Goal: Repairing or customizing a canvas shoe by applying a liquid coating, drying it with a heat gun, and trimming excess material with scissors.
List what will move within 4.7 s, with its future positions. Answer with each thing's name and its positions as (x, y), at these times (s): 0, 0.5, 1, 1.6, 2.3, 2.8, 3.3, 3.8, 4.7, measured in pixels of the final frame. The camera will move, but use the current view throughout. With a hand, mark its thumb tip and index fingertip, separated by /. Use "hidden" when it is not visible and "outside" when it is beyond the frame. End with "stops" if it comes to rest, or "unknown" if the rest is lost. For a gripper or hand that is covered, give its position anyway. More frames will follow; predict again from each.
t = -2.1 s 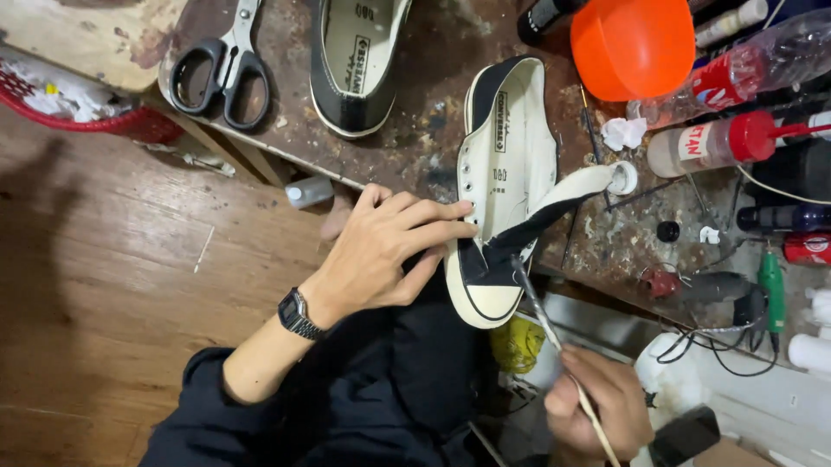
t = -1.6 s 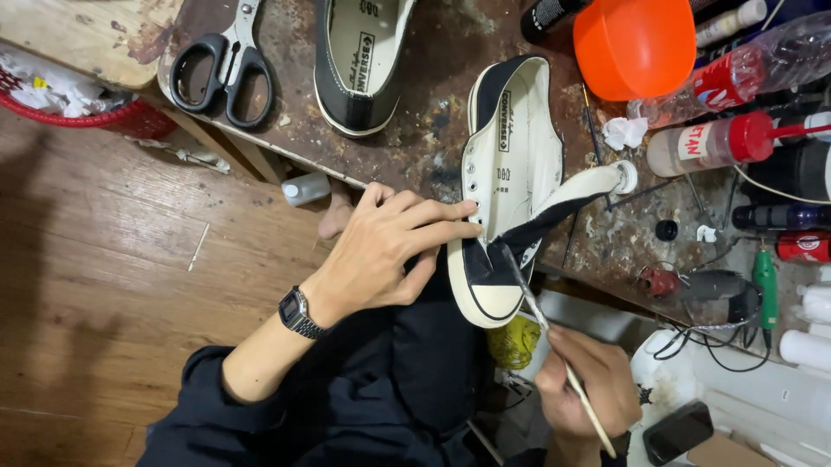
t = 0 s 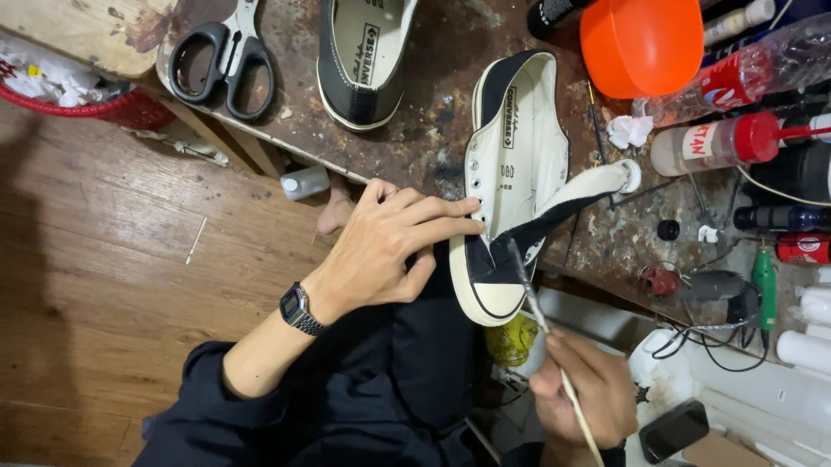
thin wooden paintbrush: (551, 345) (571, 342) (561, 345) (555, 343) (569, 345) (574, 346) (582, 335) stops
left hand: (418, 250)/(478, 224) (419, 249)/(480, 223) (421, 249)/(482, 224) (421, 249)/(483, 223) (421, 248)/(482, 225) (424, 246)/(483, 226) (425, 247)/(484, 226) (426, 247)/(483, 227) (489, 231)/(500, 191)
right hand: (539, 366)/(548, 343) (556, 363)/(564, 338) (555, 351)/(558, 337) (547, 347)/(552, 331) (561, 345)/(564, 330) (567, 343)/(567, 328) (573, 332)/(572, 320) (573, 344)/(574, 322) (573, 356)/(581, 321)

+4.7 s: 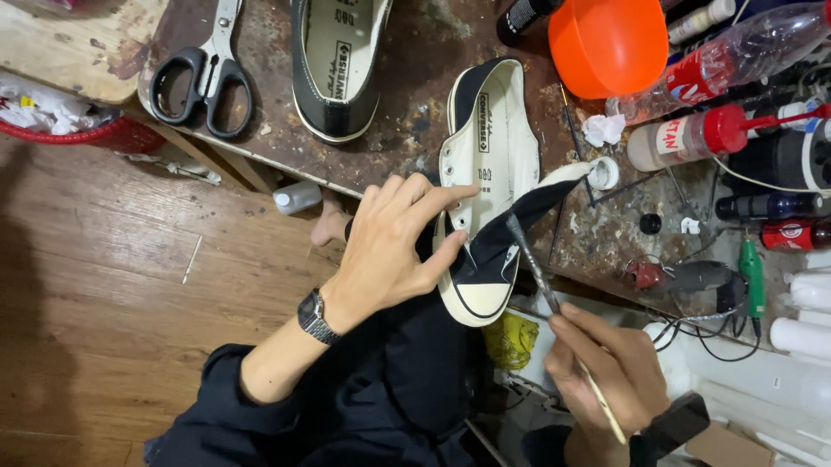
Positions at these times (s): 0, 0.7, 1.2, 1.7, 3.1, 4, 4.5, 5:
thin wooden paintbrush: (564, 326) (566, 325) (574, 318) (573, 321) (563, 321) (553, 329) (547, 335) (546, 332)
right hand: (560, 350)/(565, 315) (558, 338)/(552, 314) (563, 328)/(562, 309) (567, 321)/(563, 302) (556, 321)/(543, 305) (537, 334)/(531, 314) stops

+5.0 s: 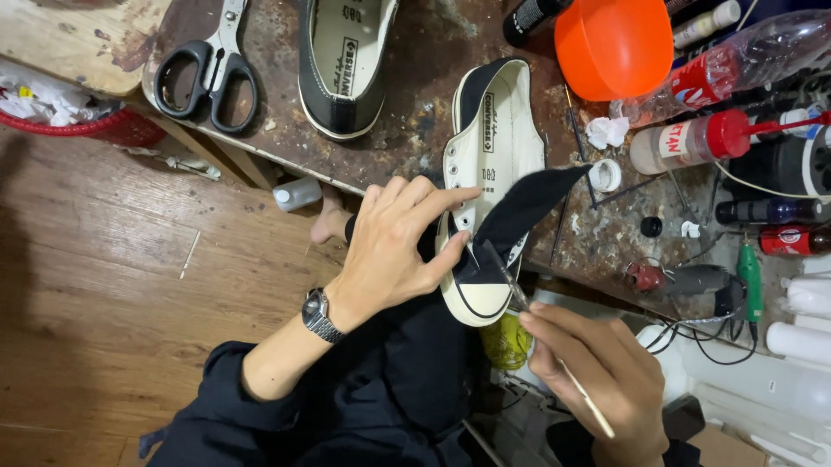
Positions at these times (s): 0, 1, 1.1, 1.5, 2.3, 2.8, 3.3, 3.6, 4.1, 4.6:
thin wooden paintbrush: (547, 335) (558, 325) (549, 334) (562, 316) (632, 260) (619, 193) stops
black heat gun with red nozzle: (693, 279) (693, 279) (693, 279) (693, 279) (693, 279) (695, 284) (697, 289) (747, 350) (683, 400) (682, 407)
black canvas sneaker with white toe cap: (493, 193) (495, 193) (493, 194) (493, 192) (517, 196) (519, 201) (509, 202) (494, 204) stops
left hand: (465, 229)/(474, 192) (466, 230)/(475, 191) (466, 230)/(477, 191) (467, 232)/(474, 193) (489, 238)/(495, 197) (487, 239)/(493, 199) (478, 233)/(486, 195) (468, 237)/(473, 198) stops
right hand: (541, 333)/(528, 318) (547, 324)/(534, 310) (541, 330)/(528, 315) (557, 336)/(554, 305) (645, 303)/(661, 253) (718, 257)/(753, 243) (721, 279)/(712, 292) (779, 369)/(802, 360) outside/(822, 445) (705, 446)/outside

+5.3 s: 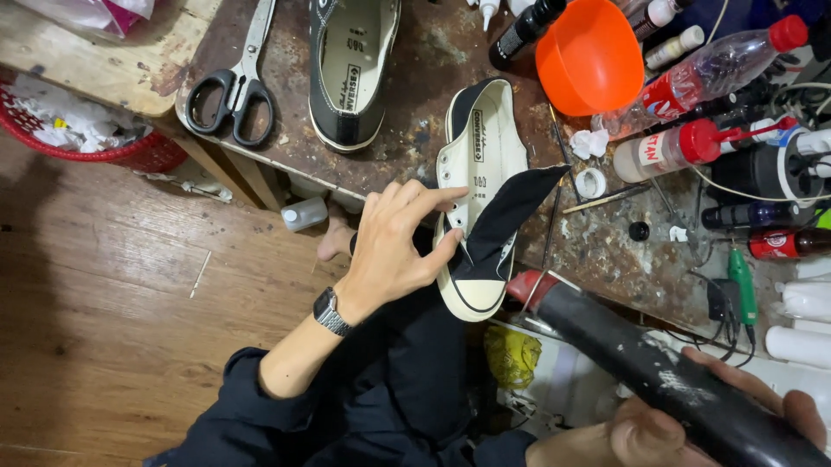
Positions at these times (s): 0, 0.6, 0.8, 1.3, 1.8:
black heat gun with red nozzle: (669, 380) (658, 370) (649, 369) stops
right hand: (674, 398)/(793, 403) (670, 384)/(781, 380) (652, 382)/(760, 377) (665, 404)/(774, 392) (645, 399)/(766, 397)

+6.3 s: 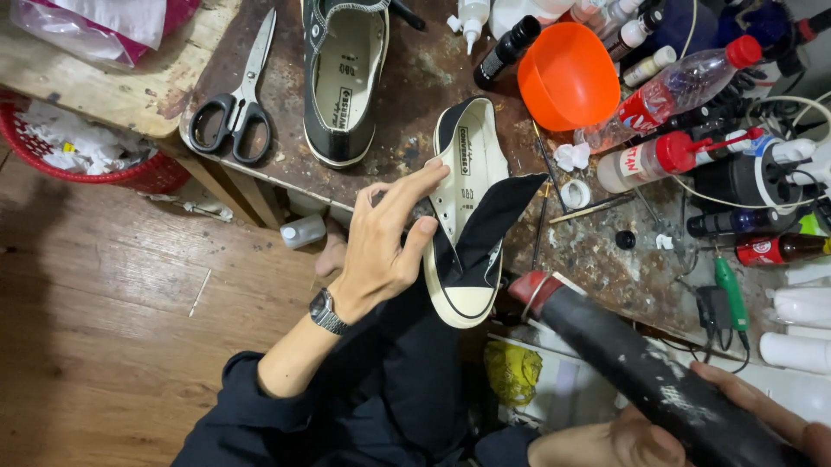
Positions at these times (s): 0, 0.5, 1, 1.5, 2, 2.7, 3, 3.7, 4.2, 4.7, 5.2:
black heat gun with red nozzle: hidden hidden (650, 387) (636, 383) (612, 366) (606, 363) (606, 363) (628, 369) (653, 385) (668, 383) (689, 370)
black canvas sneaker with white toe cap: (469, 213) (467, 213) (466, 214) (466, 211) (461, 212) (456, 213) (456, 213) (457, 212) (462, 212) (468, 216) (488, 218)
left hand: (433, 218)/(447, 169) (433, 224)/(445, 169) (425, 225)/(440, 171) (423, 226)/(439, 171) (419, 225)/(434, 170) (415, 224)/(430, 169) (415, 225)/(430, 170) (420, 224)/(435, 168) (437, 216)/(465, 167) (445, 211)/(483, 159) (465, 210)/(503, 160)

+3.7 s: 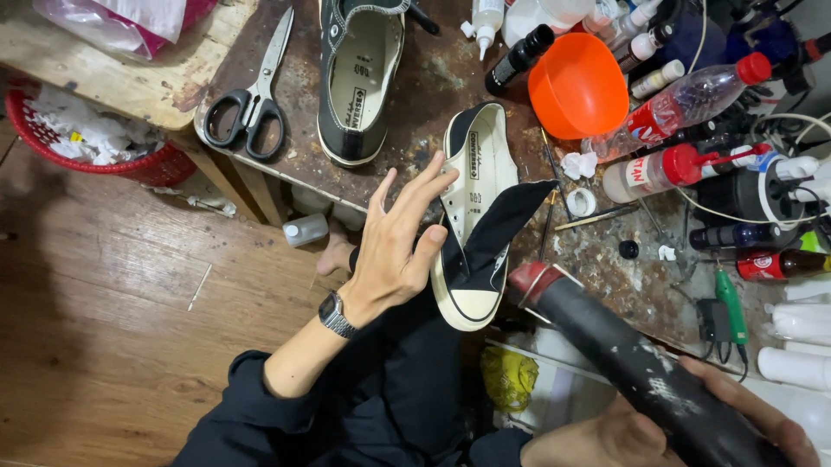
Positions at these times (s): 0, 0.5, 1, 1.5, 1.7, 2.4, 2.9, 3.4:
black heat gun with red nozzle: (652, 379) (670, 397) (682, 395) (705, 383) (706, 381) (674, 379) (672, 385) (677, 368)
black canvas sneaker with white toe cap: (476, 217) (484, 216) (490, 221) (510, 223) (505, 222) (501, 224) (498, 222) (494, 220)
left hand: (441, 227)/(455, 172) (461, 219)/(488, 172) (470, 215)/(505, 165) (490, 214)/(525, 167) (486, 211)/(525, 162) (486, 209)/(522, 161) (482, 208)/(518, 160) (489, 213)/(496, 161)
right hand: (658, 396)/(787, 420) (689, 431)/outside (717, 451)/(820, 451) (698, 424)/(806, 399) (694, 422)/(794, 396) (644, 411)/(823, 403) (624, 398)/(782, 386) (658, 416)/(777, 356)

